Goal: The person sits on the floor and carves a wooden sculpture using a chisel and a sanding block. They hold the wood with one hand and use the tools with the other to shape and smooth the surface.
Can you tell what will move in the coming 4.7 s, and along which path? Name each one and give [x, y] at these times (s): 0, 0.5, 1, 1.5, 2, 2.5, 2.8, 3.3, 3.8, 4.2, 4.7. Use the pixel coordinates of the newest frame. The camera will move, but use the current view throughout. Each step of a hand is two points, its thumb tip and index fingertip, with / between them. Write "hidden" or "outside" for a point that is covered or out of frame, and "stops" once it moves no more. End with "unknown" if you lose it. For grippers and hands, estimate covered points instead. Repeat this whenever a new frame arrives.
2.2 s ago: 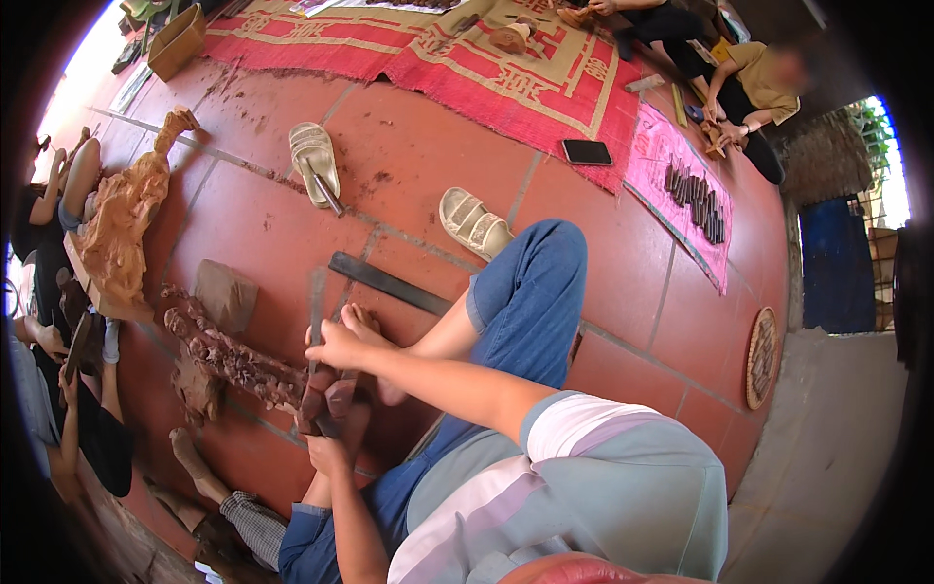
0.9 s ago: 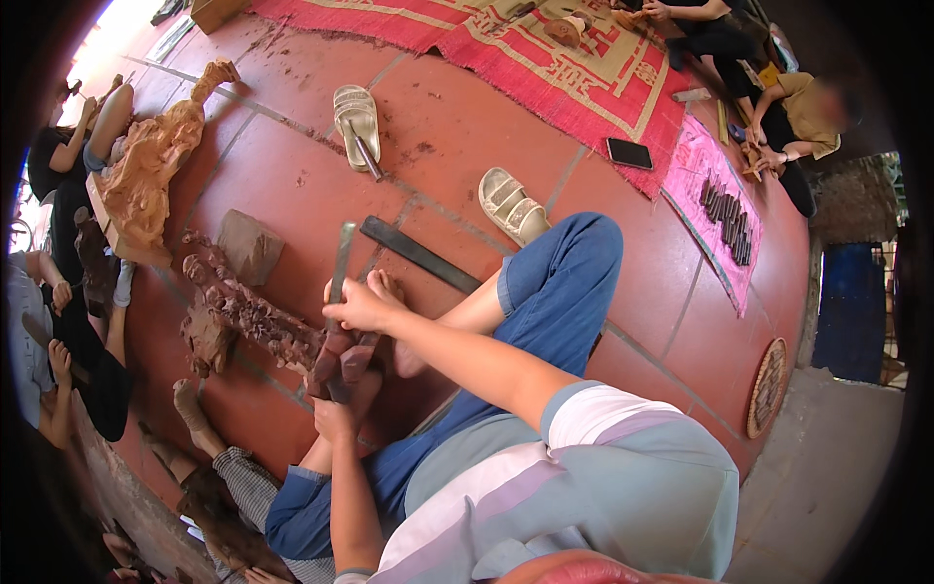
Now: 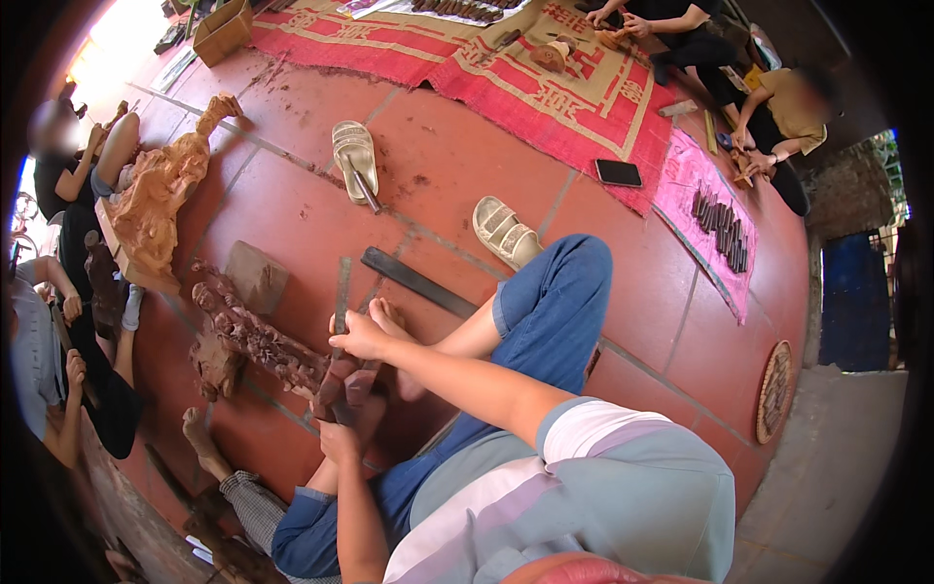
flat metal chisel: [341, 302] [550, 92] [362, 293] [353, 293] [351, 297] [338, 301] [344, 291] [366, 287] [354, 285] [359, 289] [383, 285]
dark reddish wooden sculpture: [274, 350] [282, 350] [280, 349] [280, 351] [275, 349] [274, 354] [277, 354] [288, 331] [286, 336] [281, 350] [271, 350]
left hand: [346, 401]/[322, 408] [344, 406]/[320, 412] [351, 396]/[328, 404] [351, 404]/[319, 407] [365, 402]/[330, 403] [371, 404]/[330, 404] [363, 406]/[325, 407] [353, 414]/[323, 400] [342, 407]/[314, 397] [335, 415]/[313, 405] [348, 386]/[318, 366]
right hand: [333, 335]/[338, 325] [516, 95]/[513, 98] [343, 320]/[345, 309] [336, 335]/[338, 328] [341, 336]/[342, 329] [331, 342]/[332, 333] [336, 335]/[337, 327] [357, 318]/[356, 309] [341, 321]/[343, 317] [347, 321]/[348, 315] [362, 309]/[365, 305]

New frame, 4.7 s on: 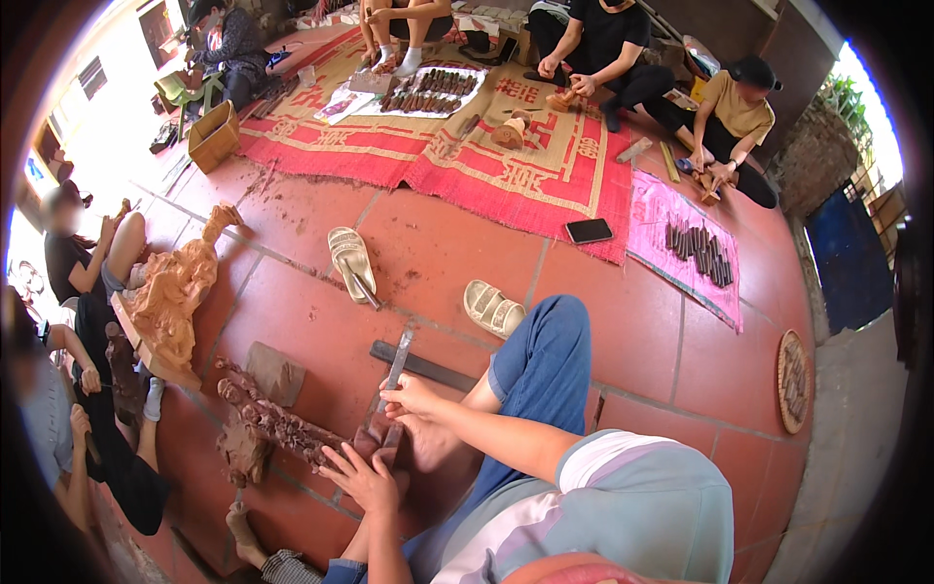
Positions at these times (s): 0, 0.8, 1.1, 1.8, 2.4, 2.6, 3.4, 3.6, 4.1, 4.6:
flat metal chisel: [395, 369] [359, 380] [357, 381] [376, 360] [347, 394] [340, 390] [390, 374] [386, 384] [375, 390] [383, 378]
dark reddish wooden sculpture: [299, 432] [305, 436] [306, 438] [317, 432] stops
left hand: [373, 461]/[344, 445] [336, 490]/[336, 480] [331, 493]/[329, 486] [367, 487]/[358, 490] [376, 483]/[348, 477] [374, 484]/[349, 482] [369, 486]/[346, 482] [363, 488]/[348, 482] [364, 487]/[347, 478] [377, 479]/[351, 476]
right hand: [379, 392]/[381, 389] [352, 418]/[354, 411] [352, 418]/[354, 411] [365, 386]/[366, 377] [355, 419]/[353, 413] [353, 421]/[353, 415] [381, 404]/[385, 399] [388, 415]/[388, 408] [386, 414]/[385, 403] [388, 408]/[388, 400]

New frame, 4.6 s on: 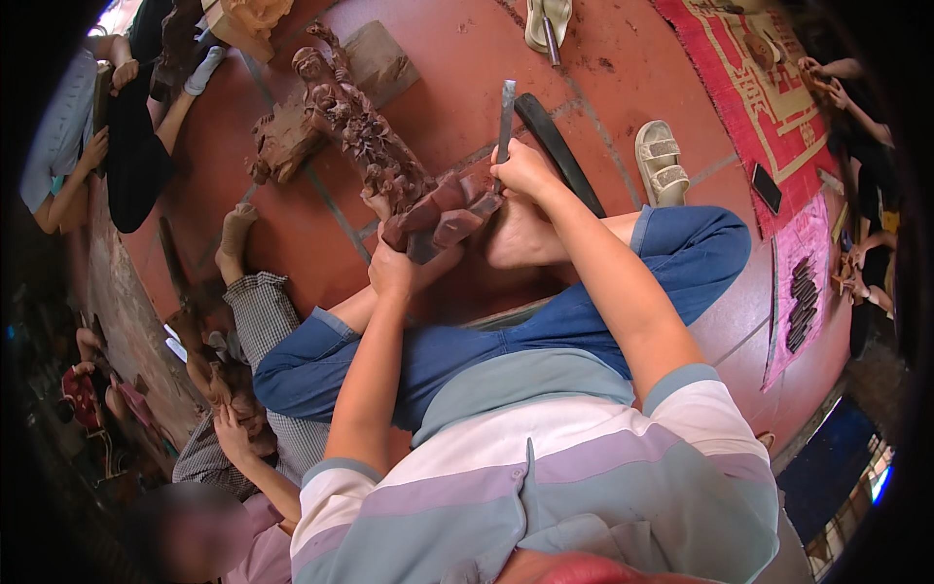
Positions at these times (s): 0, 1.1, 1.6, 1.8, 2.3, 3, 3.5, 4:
flat metal chisel: [504, 134] [497, 132] [489, 141] [480, 145] [540, 154] [508, 135] [488, 132] [476, 135]
dark reddish wooden sculpture: [381, 153] [377, 150] [375, 149] [375, 150] [379, 149] [379, 150] [379, 142] [489, 140]
left hand: [423, 238]/[393, 218] [446, 251]/[396, 226] [444, 252]/[392, 223] [448, 249]/[396, 220] [432, 247]/[384, 224] [436, 244]/[390, 219] [439, 242]/[413, 220] [275, 507]/[283, 478]
right hand: [488, 168]/[492, 159] [481, 157]/[486, 159] [480, 163]/[488, 162] [479, 165]/[488, 165] [503, 173]/[507, 173] [482, 162]/[484, 168] [468, 170]/[472, 182] [485, 152]/[491, 155]

